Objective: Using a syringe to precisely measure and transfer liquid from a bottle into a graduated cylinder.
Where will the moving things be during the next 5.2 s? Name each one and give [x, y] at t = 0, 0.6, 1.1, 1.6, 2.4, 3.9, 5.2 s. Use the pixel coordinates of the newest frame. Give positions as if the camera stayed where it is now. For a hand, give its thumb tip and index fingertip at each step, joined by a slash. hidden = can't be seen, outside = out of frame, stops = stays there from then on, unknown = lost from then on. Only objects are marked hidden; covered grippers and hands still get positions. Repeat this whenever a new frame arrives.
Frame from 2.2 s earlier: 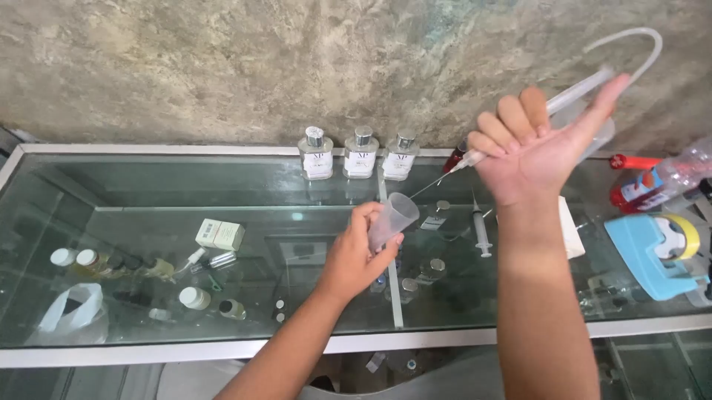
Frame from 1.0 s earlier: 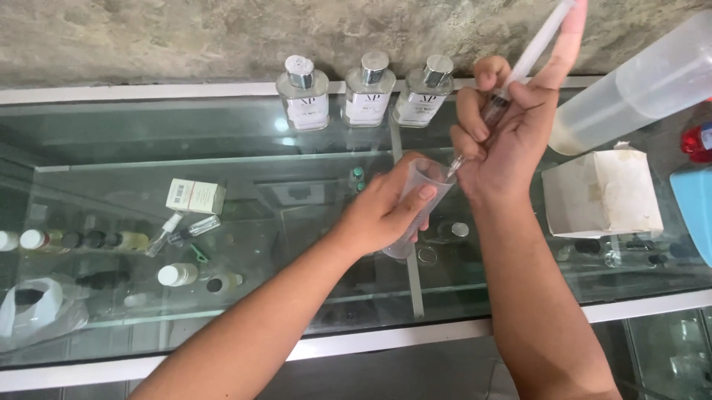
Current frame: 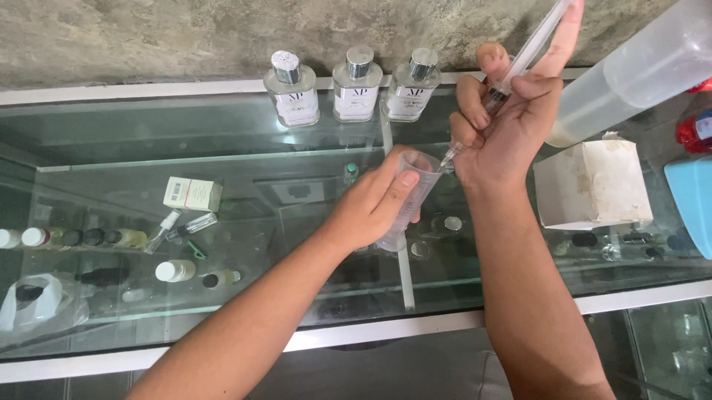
clear plastic graduated cylinder: [406, 201] [406, 202] [406, 201] [386, 216] stops
clear plastic syringe with needle: [497, 97] [498, 94] [497, 94] [442, 108] [429, 124] stops
left hand: [410, 172]/[428, 173] [412, 174]/[427, 173] [414, 175]/[428, 174] [401, 178]/[405, 185] [421, 179]/[411, 186] [417, 184]/[406, 193] [421, 183]/[406, 192]
right hand: [513, 77]/[576, 7] [518, 74]/[571, 6] [517, 75]/[568, 7] [440, 89]/[483, 18] [428, 114]/[464, 46] [431, 112]/[459, 55] [433, 108]/[457, 59]

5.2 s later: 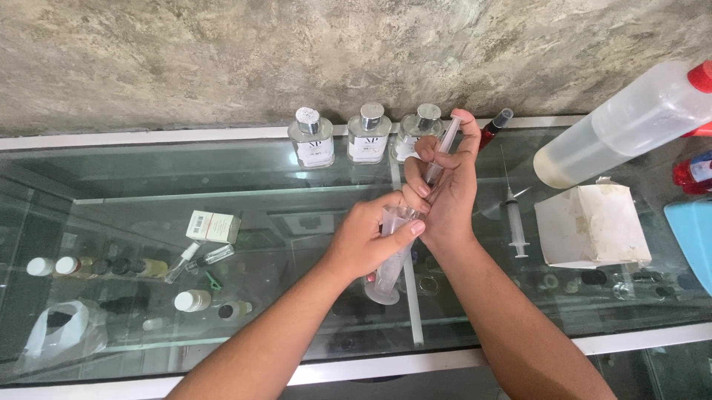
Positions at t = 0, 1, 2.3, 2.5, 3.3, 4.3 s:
clear plastic syringe with needle: [435, 169] [436, 170] [433, 167] [423, 162] [463, 165] [465, 161]
right hand: [435, 155]/[455, 113] [436, 154]/[453, 122] [453, 141]/[441, 130] [436, 129]/[412, 119] [490, 128]/[474, 117] [502, 127]/[479, 121]

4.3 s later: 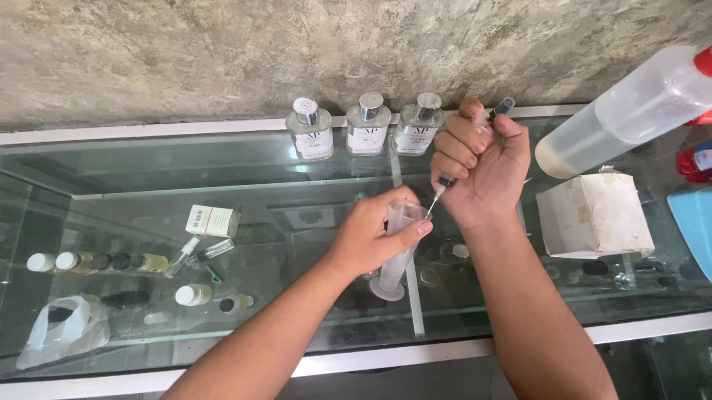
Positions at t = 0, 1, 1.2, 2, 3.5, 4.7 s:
clear plastic graduated cylinder: [396, 250] [397, 252] [396, 251] [398, 252] [378, 197] [388, 201]
clear plastic syringe with needle: [465, 151] [464, 150] [462, 147] [472, 150] [639, 215] [556, 144]
left hand: [426, 228]/[414, 230] [429, 226]/[420, 227] [429, 228]/[418, 227] [431, 228]/[420, 225] [404, 210]/[380, 177] [369, 223]/[380, 167]
right hand: [503, 116]/[479, 111] [494, 118]/[482, 110] [488, 111]/[477, 103] [510, 112]/[493, 107] outside/[680, 220] [613, 153]/[584, 107]

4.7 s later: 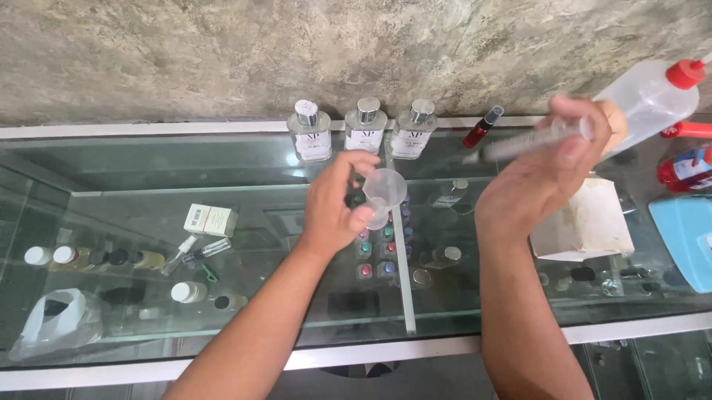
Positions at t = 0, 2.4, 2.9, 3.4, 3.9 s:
clear plastic graduated cylinder: [382, 198] [392, 211] [392, 211] [394, 210] [378, 216]
clear plastic syringe with needle: [534, 141] [468, 331] [572, 324] [634, 316] [638, 214]
left hand: [364, 214]/[375, 165] [485, 298]/[496, 345] [424, 321]/[437, 343] [408, 205]/[403, 178] [395, 193]/[396, 181]
right hand: [581, 147]/[559, 109] [436, 381]/[458, 379] [585, 372]/[597, 379] outside outside

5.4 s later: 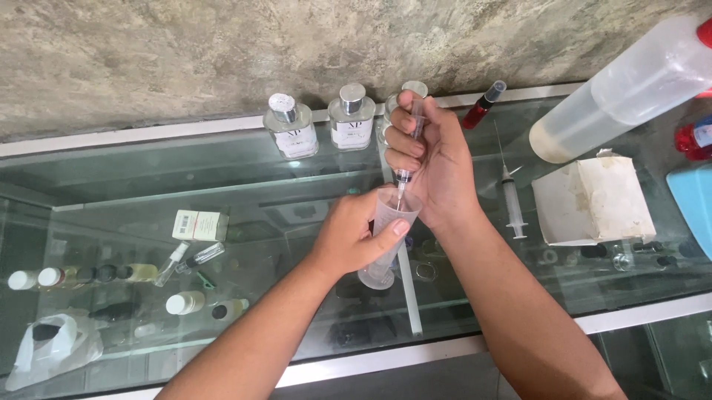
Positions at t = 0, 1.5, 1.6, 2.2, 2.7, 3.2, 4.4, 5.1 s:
right hand: [427, 102]/[402, 99] [434, 96]/[404, 96] [435, 95]/[405, 96] [435, 95]/[407, 97] [436, 92]/[407, 95] [437, 91]/[406, 95] [431, 101]/[405, 98] [437, 97]/[408, 95]

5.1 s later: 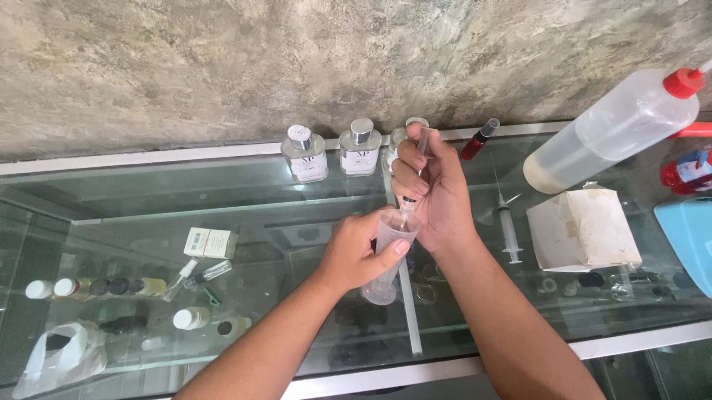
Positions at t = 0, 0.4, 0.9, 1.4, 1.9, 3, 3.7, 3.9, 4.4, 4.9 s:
right hand: [435, 134]/[410, 131] [436, 134]/[407, 129] [442, 131]/[411, 126] [438, 133]/[416, 131] [439, 129]/[417, 128] [445, 131]/[407, 128] [439, 127]/[414, 126] [444, 126]/[416, 125] [446, 127]/[420, 118] [452, 133]/[415, 124]

